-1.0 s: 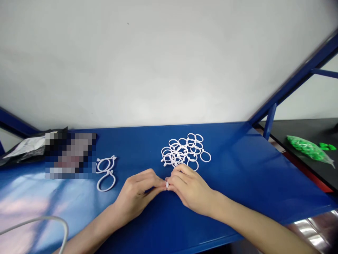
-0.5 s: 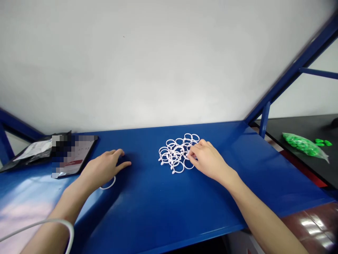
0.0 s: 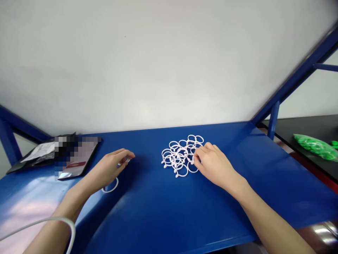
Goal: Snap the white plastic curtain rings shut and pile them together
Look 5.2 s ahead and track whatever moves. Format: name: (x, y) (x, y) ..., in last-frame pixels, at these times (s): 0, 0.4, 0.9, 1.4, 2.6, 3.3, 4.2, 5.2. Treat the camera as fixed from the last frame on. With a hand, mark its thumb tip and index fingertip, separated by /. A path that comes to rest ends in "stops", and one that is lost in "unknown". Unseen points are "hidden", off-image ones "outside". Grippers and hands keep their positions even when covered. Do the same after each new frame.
white plastic curtain ring: (124, 162) (131, 162) (148, 166) (157, 178) (164, 180) (191, 156) hidden hidden
white plastic curtain ring: (128, 163) (128, 163) (128, 163) (128, 163) (128, 163) (134, 161) (165, 179) (187, 153)
left hand: (130, 161)/(134, 159) (131, 166)/(133, 162) (146, 168)/(147, 167) (158, 176)/(164, 178) (166, 183)/(166, 185) (134, 162)/(133, 160) (162, 180)/(165, 180) (123, 168)/(123, 162)
right hand: (196, 155)/(197, 161) (173, 174)/(172, 172) (163, 187)/(161, 172) (156, 196)/(165, 185) (167, 183)/(165, 184) (192, 157)/(189, 157) (168, 179)/(166, 181) (186, 151)/(186, 151)

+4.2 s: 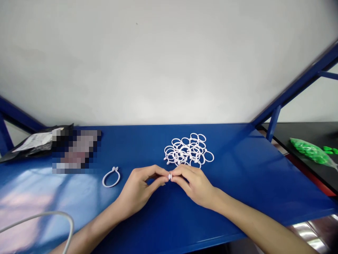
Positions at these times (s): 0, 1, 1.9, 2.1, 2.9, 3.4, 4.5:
white plastic curtain ring: (170, 176) (192, 152) hidden hidden hidden hidden hidden
white plastic curtain ring: (111, 179) (111, 179) (137, 173) (159, 183) (170, 183) (184, 162) hidden
left hand: (166, 178)/(169, 177) (124, 163)/(123, 157) (140, 164)/(141, 166) (158, 173)/(163, 173) (165, 181)/(169, 188) (160, 168)/(164, 159) unknown
right hand: (172, 177)/(169, 178) (189, 150)/(189, 149) (169, 180)/(169, 176) (165, 186)/(167, 178) (171, 183)/(170, 188) (181, 160)/(180, 161) (173, 177)/(172, 172)

